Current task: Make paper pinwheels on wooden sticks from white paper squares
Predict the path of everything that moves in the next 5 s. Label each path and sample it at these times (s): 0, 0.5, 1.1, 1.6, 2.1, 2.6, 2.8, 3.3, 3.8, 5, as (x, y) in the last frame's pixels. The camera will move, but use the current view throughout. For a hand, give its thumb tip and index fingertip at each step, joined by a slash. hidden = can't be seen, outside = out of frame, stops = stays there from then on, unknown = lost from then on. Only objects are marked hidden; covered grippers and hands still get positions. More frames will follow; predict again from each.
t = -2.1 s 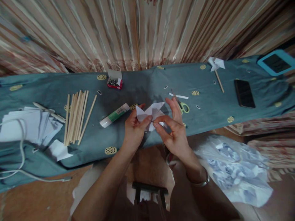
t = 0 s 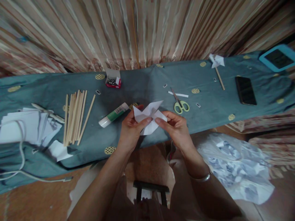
left hand: (153, 118)/(144, 107) (156, 120)/(149, 112) (156, 120)/(150, 118) (155, 121)/(150, 120) (154, 122)/(150, 121) (155, 122)/(150, 120) (155, 123)/(150, 121) (155, 123)/(151, 122) (156, 123)/(151, 119) (154, 124)/(148, 120)

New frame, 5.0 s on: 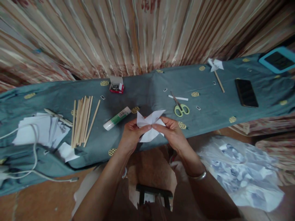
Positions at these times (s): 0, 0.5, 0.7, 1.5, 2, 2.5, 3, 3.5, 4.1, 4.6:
white paper pinwheel head with metal tack: (151, 125) (149, 123) (147, 121) (154, 117) (159, 121) (168, 143) (154, 151) (150, 143) (149, 140) (149, 139)
wooden stick: (92, 123) (92, 123) (92, 123) (92, 123) (91, 120) (155, 174) (151, 155) stops
left hand: (155, 126)/(150, 123) (152, 124)/(147, 119) (151, 122)/(147, 119) (108, 108)/(109, 105) (91, 115)/(93, 111) (156, 157)/(155, 154) (155, 150)/(152, 153) (151, 147)/(150, 158) stops
right hand: (152, 126)/(152, 124) (149, 124)/(149, 122) (148, 122)/(147, 119) (155, 118)/(154, 116) (161, 121)/(160, 119) (169, 146)/(166, 141) (158, 153)/(156, 153) (156, 145)/(153, 143) (156, 143)/(152, 139) (156, 141)/(151, 138)

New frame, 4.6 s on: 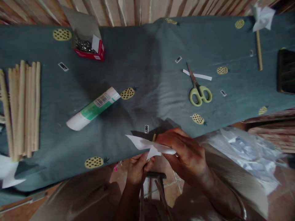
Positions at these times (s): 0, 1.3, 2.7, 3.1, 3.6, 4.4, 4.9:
white paper pinwheel head with metal tack: (151, 146) (194, 128) (176, 177) (161, 159) (154, 151) (157, 145) (154, 136)
wooden stick: (148, 161) (160, 203) (159, 187) (153, 168) (151, 166) (150, 172) (157, 188)
left hand: (152, 152)/(151, 162) (158, 172)/(151, 151) (163, 166)/(156, 163) (158, 156)/(153, 159) (156, 155)/(152, 164) (155, 154)/(154, 153) (162, 163)/(155, 152)
right hand: (161, 149)/(154, 145) (198, 132)/(191, 123) (183, 179)/(177, 175) (168, 162)/(165, 162) (165, 154)/(158, 148) (164, 146)/(160, 145) (160, 136)/(158, 137)

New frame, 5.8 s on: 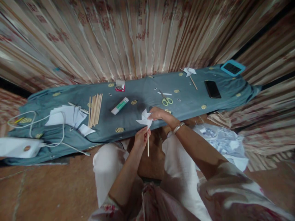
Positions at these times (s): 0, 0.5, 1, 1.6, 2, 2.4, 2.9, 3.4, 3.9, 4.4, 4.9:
white paper pinwheel head with metal tack: (146, 118) (147, 117) (152, 102) (151, 101) (153, 104) (158, 112) (147, 100) (140, 96) (143, 92) (151, 95) (151, 95)
wooden stick: (148, 138) (147, 138) (146, 122) (144, 118) (144, 119) (147, 121) (144, 115) (141, 113) (143, 111) (147, 113) (146, 112)
left hand: (150, 129)/(148, 127) (150, 127)/(148, 126) (153, 112)/(149, 112) (150, 110)/(148, 111) (151, 112)/(148, 113) (154, 118)/(152, 117) (148, 109)/(146, 109) (144, 105)/(143, 106) (145, 109)/(143, 108) (150, 111)/(147, 111) (149, 111)/(146, 110)
right hand: (148, 121)/(150, 121) (148, 117)/(150, 118) (162, 97)/(159, 102) (163, 90)/(158, 93) (164, 90)/(159, 93) (159, 99)/(157, 97) (160, 99)/(157, 102) (140, 120)/(140, 122) (141, 115)/(143, 119) (164, 92)/(164, 94) (161, 94)/(161, 97)

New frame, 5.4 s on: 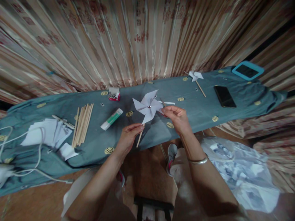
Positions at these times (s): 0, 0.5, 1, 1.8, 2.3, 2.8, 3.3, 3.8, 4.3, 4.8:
white paper pinwheel head with metal tack: (149, 107) (153, 109) (153, 108) (150, 106) (148, 105) (147, 105) (148, 106) (156, 113) stops
wooden stick: (142, 128) (144, 131) (144, 130) (143, 128) (142, 128) (141, 128) (141, 129) (143, 134) stops
left hand: (146, 127)/(143, 125) (148, 129)/(145, 126) (148, 128)/(145, 126) (147, 127)/(143, 125) (146, 126)/(143, 124) (145, 126)/(142, 124) (145, 127)/(142, 125) (149, 132)/(146, 130) stops
right hand: (161, 109)/(162, 111) (160, 109)/(160, 112) (158, 110)/(159, 115) (156, 111)/(153, 116) (155, 111)/(154, 117) (154, 111)/(153, 117) (163, 105)/(159, 112) (162, 107)/(161, 110) (162, 108)/(161, 111) (160, 110)/(161, 111)

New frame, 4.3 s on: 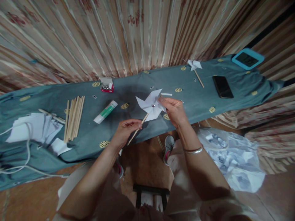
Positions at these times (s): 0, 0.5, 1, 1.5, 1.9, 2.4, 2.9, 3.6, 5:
white paper pinwheel head with metal tack: (153, 106) (151, 105) (152, 106) (152, 106) (153, 106) (152, 104) (151, 102) (150, 101) (147, 99)
right hand: (158, 99)/(157, 102) (156, 101)/(157, 102) (157, 100)/(156, 104) (155, 102)/(155, 105) (156, 102)/(156, 105) (156, 101)/(155, 102) (155, 101)/(154, 104) (155, 100)/(152, 108) (156, 97)/(152, 110)

